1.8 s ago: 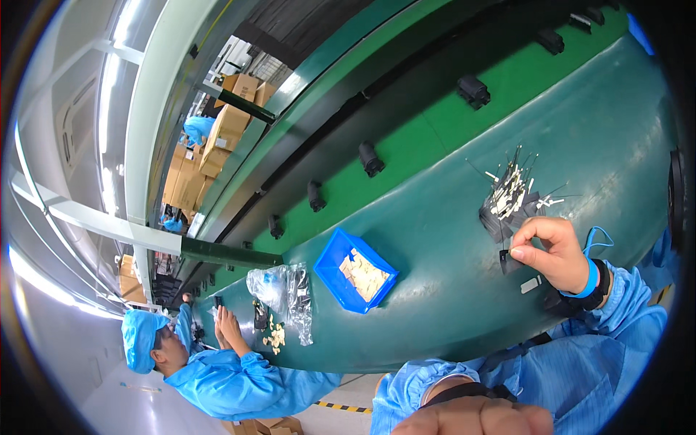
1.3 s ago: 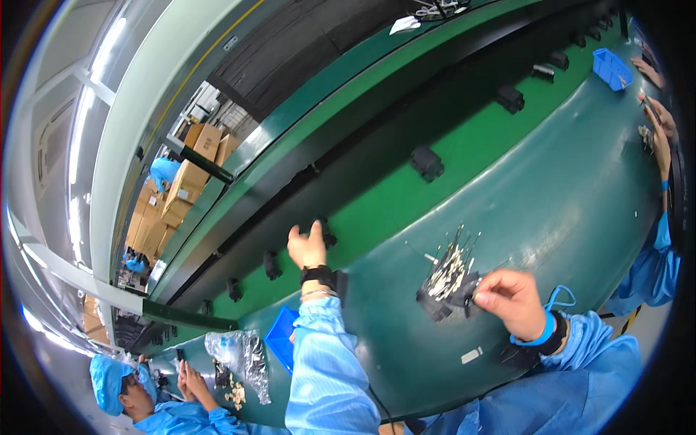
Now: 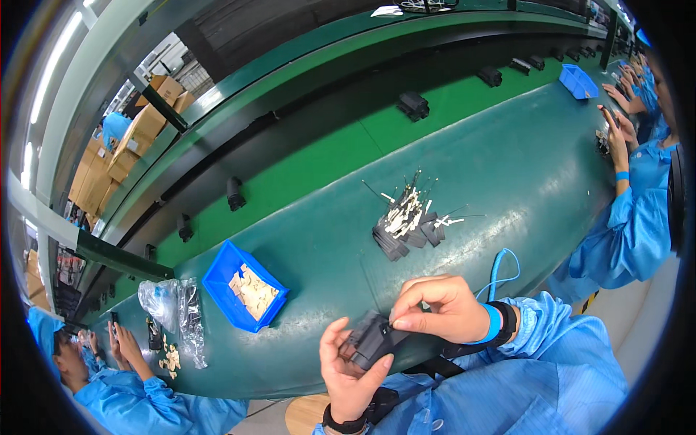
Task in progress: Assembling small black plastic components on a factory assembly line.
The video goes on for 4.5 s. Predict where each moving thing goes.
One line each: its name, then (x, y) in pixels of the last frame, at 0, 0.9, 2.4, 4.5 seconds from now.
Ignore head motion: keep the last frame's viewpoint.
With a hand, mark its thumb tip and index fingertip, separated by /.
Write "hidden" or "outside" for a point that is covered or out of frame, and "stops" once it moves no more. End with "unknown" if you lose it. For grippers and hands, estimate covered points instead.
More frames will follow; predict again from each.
black plastic housing: (371, 339) (353, 344) (359, 334) (357, 330)
black flex antenna with wire: (385, 323) (348, 356) (345, 359) (340, 353)
left hand: (392, 359)/(345, 320) (364, 369)/(322, 334) (364, 378)/(327, 347) (358, 368)/(326, 349)
right hand: (398, 320)/(393, 315) (374, 361)/(372, 357) (367, 362)/(362, 358) (366, 358)/(363, 354)

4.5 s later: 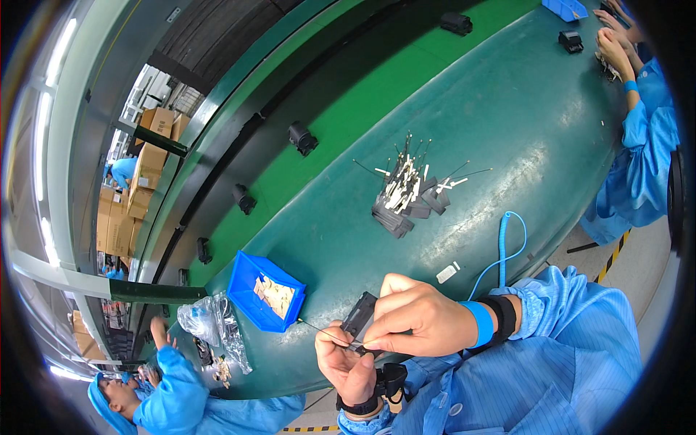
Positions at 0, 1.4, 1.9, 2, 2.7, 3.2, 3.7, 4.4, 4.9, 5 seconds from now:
left hand: (371, 357)/(342, 340) (364, 353)/(340, 342) (355, 352)/(334, 339) (354, 352)/(333, 338) (343, 351)/(329, 334) (348, 348)/(324, 332) (350, 345)/(329, 336) (351, 352)/(329, 337) stops
right hand: (374, 347)/(371, 344) (375, 345)/(371, 324) (379, 325)/(359, 287) (379, 323)/(358, 286) (380, 322)/(356, 288) stops

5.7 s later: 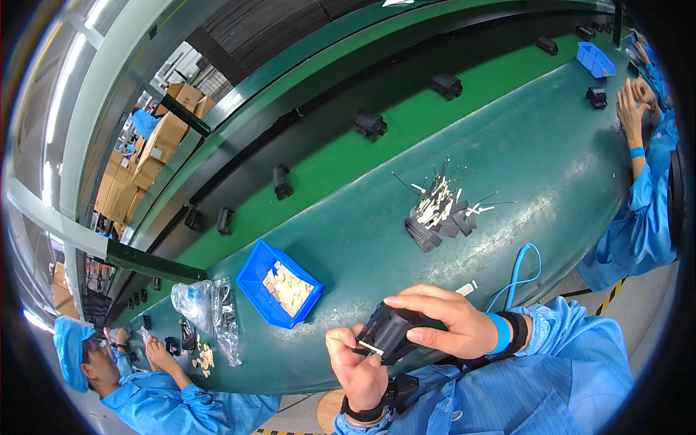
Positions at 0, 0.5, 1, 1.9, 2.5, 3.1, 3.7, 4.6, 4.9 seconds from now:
black plastic housing: (388, 333) (388, 331) (392, 320) (378, 315) (361, 319) (351, 329) (345, 325) (324, 345) (311, 347)
black flex antenna with wire: (370, 348) (370, 347) (374, 335) (364, 332) (354, 342) (347, 353) (359, 341) (329, 366) (305, 366)
beige adhesive backing paper: hidden hidden hidden (389, 345) (380, 347) (372, 354) (361, 359) (345, 368) (325, 367)
left hand: (378, 353)/(349, 340) (375, 353)/(347, 337) (384, 351)/(343, 313) (376, 357)/(345, 313) (382, 350)/(337, 327) (379, 357)/(330, 340) (381, 343)/(338, 341) (362, 367)/(310, 356) (305, 384)/(291, 354)
right hand: (412, 336)/(390, 299) (411, 335)/(390, 298) (412, 315)/(389, 287) (400, 351)/(392, 349) (394, 347)/(391, 335) (383, 357)/(383, 348) (367, 343)/(374, 329) (353, 368)/(355, 360) (334, 365)/(337, 358)

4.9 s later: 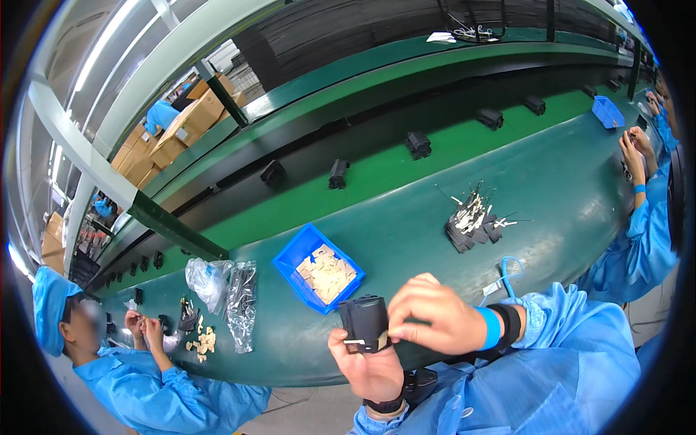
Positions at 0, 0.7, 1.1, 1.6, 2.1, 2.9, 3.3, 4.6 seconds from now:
black plastic housing: (364, 323) (346, 333) (414, 303) (449, 290) (457, 280) (527, 249) (465, 123) (511, 106)
black flex antenna with wire: (356, 343) (340, 353) (386, 335) (404, 331) (409, 321) (441, 282) hidden hidden
left hand: (355, 361)/(338, 332) (358, 368)/(321, 339) (404, 354)/(366, 324) (419, 348)/(383, 319) (420, 345)/(389, 311) (462, 297)/(430, 258) (392, 262)/(370, 233) (393, 333)/(385, 317)
right hand: (392, 337)/(397, 330) (386, 336)/(372, 316) (412, 345)/(414, 322) (424, 332)/(432, 306) (422, 318)/(419, 271) (468, 273)/(455, 242) (444, 121)/(448, 129) (464, 252)/(464, 240)

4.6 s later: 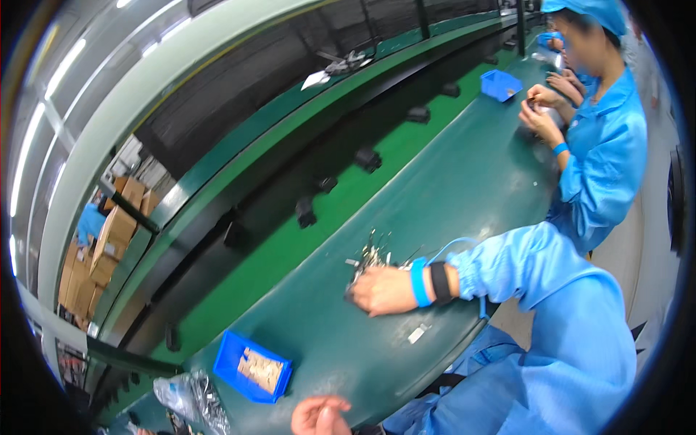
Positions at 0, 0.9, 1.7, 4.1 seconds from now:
left hand: (323, 414)/(310, 404) (318, 423)/(306, 412) (366, 366)/(359, 346) (289, 367)/(280, 370)
right hand: (374, 310)/(369, 300) (373, 301)/(368, 297) (409, 336)/(405, 330) (335, 377)/(339, 376)

